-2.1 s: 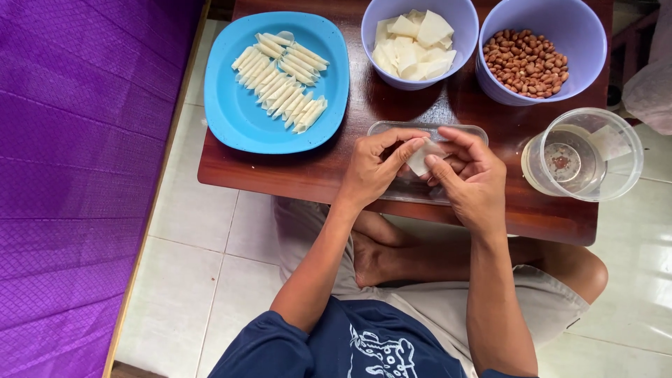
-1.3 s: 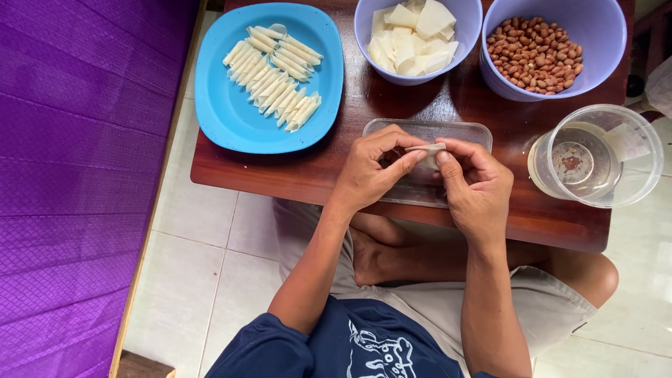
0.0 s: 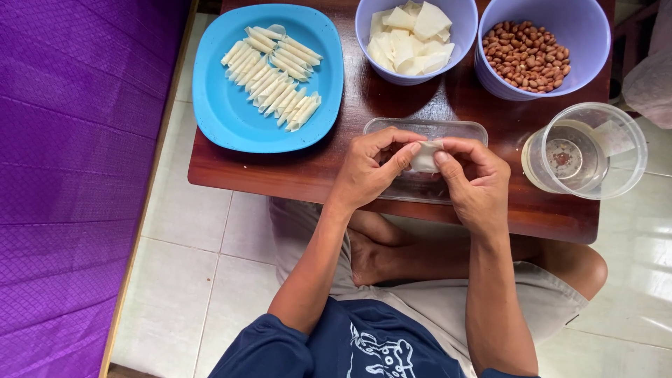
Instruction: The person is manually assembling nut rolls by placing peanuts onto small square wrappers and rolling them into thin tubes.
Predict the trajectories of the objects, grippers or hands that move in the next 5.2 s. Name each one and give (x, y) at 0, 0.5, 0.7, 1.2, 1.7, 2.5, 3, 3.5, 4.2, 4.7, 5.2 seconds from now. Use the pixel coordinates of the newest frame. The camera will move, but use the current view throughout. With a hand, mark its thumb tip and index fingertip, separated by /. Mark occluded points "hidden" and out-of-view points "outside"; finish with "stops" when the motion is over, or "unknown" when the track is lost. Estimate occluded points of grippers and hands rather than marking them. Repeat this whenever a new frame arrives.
left hand: (416, 149)/(422, 142) (419, 154)/(424, 139) (417, 148)/(423, 137) (417, 156)/(425, 146) (413, 154)/(426, 143) (413, 155)/(425, 146) (419, 159)/(422, 148) (412, 137)/(421, 126) (415, 142)/(420, 127) (481, 50)/(498, 44) (473, 64)/(489, 56)
right hand: (431, 152)/(433, 143) (440, 152)/(430, 156) (452, 150)/(438, 145) (456, 149)/(442, 137) (441, 159)/(440, 148) (443, 158)/(445, 150) (439, 159)/(428, 158) (444, 148)/(441, 133) (429, 164)/(428, 157) (575, 48)/(558, 41) (525, 53)/(521, 50)

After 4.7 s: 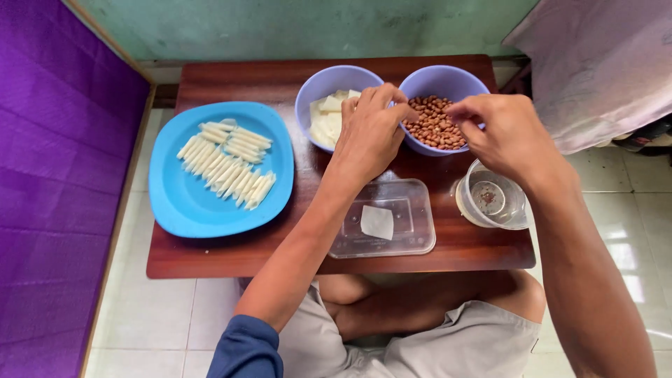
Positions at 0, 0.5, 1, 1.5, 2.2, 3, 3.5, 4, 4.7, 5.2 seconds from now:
reddish-brown peanut: hidden hidden hidden (401, 204) (402, 217) (399, 220) (385, 232) (376, 231) hidden hidden
left hand: (399, 129)/(410, 123) (395, 139)/(406, 132) (398, 140)/(407, 133) (380, 188)/(397, 166) (365, 222)/(366, 221) (365, 226)/(358, 223) (371, 231)/(367, 228) stops
right hand: (465, 123)/(453, 118) (438, 124)/(435, 122) (449, 116)/(448, 103) (410, 215)/(403, 203) (403, 214)/(402, 212) (397, 219)/(396, 217) (388, 231)/(386, 230) (379, 237)/(378, 229) (379, 233)/(378, 231) (379, 229)/(375, 227)

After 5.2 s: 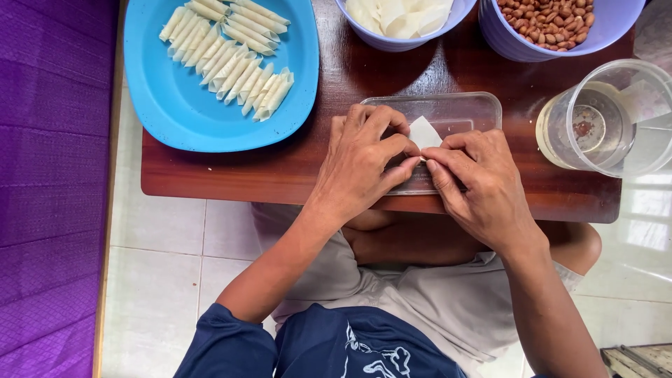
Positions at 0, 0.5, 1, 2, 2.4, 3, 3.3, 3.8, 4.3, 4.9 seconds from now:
small white square wrapper: (424, 138) (420, 139) (422, 134) (423, 132) (420, 137) (418, 139) (420, 138) (424, 121) (468, 107) (452, 134)
left hand: (416, 159)/(410, 156) (414, 160)/(414, 144) (415, 157)/(410, 150) (415, 152)/(410, 147) (413, 152)/(412, 138) (411, 153)/(410, 142) (409, 155)/(408, 142) (396, 131)/(401, 108) (462, 129)/(460, 124) (445, 161)/(450, 137)
right hand: (429, 157)/(424, 154) (426, 160)/(427, 156) (429, 154)/(425, 146) (428, 153)/(427, 142) (431, 145)/(424, 137) (429, 146)/(422, 137) (431, 147)/(423, 142) (438, 134)/(433, 120) (470, 116)/(460, 107) (462, 153)/(444, 146)

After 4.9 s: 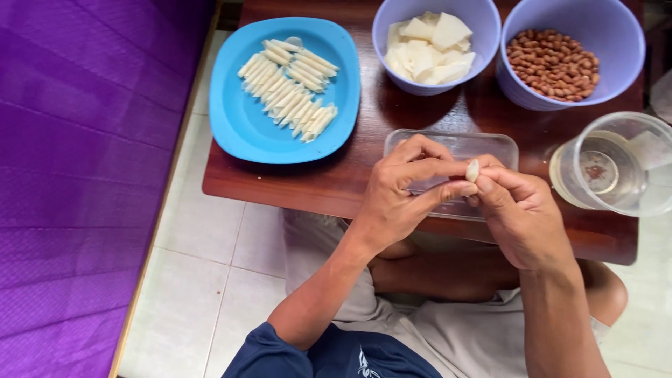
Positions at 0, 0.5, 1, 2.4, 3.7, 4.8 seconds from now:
small white square wrapper: (472, 170) (399, 182) (269, 33) (300, 55) stops
left hand: (467, 190)/(471, 170) (399, 203)/(380, 186) (231, 50)/(228, 34) (237, 47)/(235, 25) (433, 25)/outside (430, 22)/outside
right hand: (481, 186)/(465, 180) (409, 197)/(399, 188) (282, 37)/(288, 37) (283, 12)/(279, 10) (468, 4)/outside (469, 1)/(459, 4)

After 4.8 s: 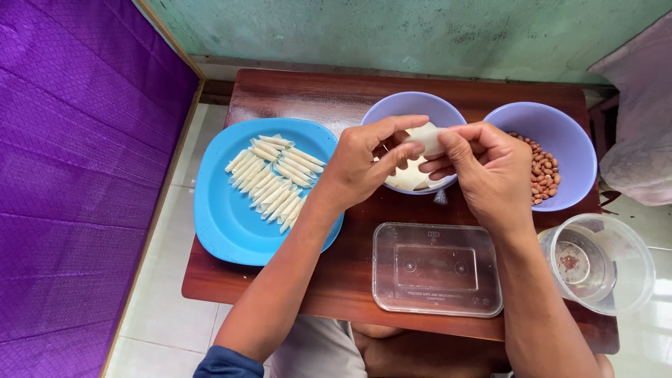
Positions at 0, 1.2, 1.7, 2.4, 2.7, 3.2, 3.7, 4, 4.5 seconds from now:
small white square wrapper: (426, 140) (416, 159) (414, 159) (420, 163) (422, 153) (437, 136) (426, 145) (417, 151) (424, 146)
left hand: (417, 148)/(424, 120) (403, 131)/(407, 145) (407, 137)/(416, 137) (407, 147)/(408, 149) (409, 149)/(413, 143) (418, 168)/(424, 158) (418, 160)/(418, 141) (421, 162)/(421, 134) (417, 158)/(410, 155)
right hand: (447, 134)/(439, 134) (417, 170)/(419, 151) (418, 174)/(427, 124) (433, 158)/(429, 146) (426, 167)/(420, 140) (442, 151)/(452, 120) (428, 157)/(432, 124) (428, 157)/(438, 121) (433, 153)/(446, 117)

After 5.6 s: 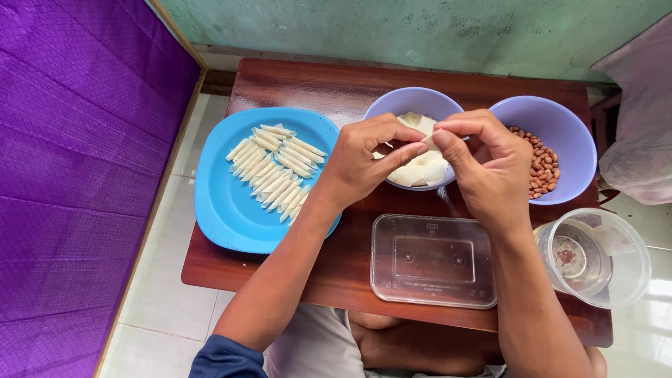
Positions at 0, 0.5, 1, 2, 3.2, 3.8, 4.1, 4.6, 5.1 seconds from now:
small white square wrapper: (429, 142) (436, 141) (444, 136) (433, 139) (415, 158) (415, 143) (413, 141) (429, 137) (416, 140)
left hand: (419, 145)/(424, 137) (418, 143)/(425, 138) (418, 142)/(421, 135) (407, 126)/(412, 134) (419, 142)/(422, 104) (414, 142)/(414, 98) (418, 143)/(426, 131) (414, 145)/(420, 131) (421, 157)/(418, 108)
right hand: (436, 134)/(438, 127) (445, 131)/(443, 128) (466, 118)/(461, 115) (449, 130)/(449, 126) (418, 165)/(428, 165) (444, 136)/(448, 130) (442, 136)/(440, 129) (446, 136)/(451, 127) (438, 149)/(447, 123)

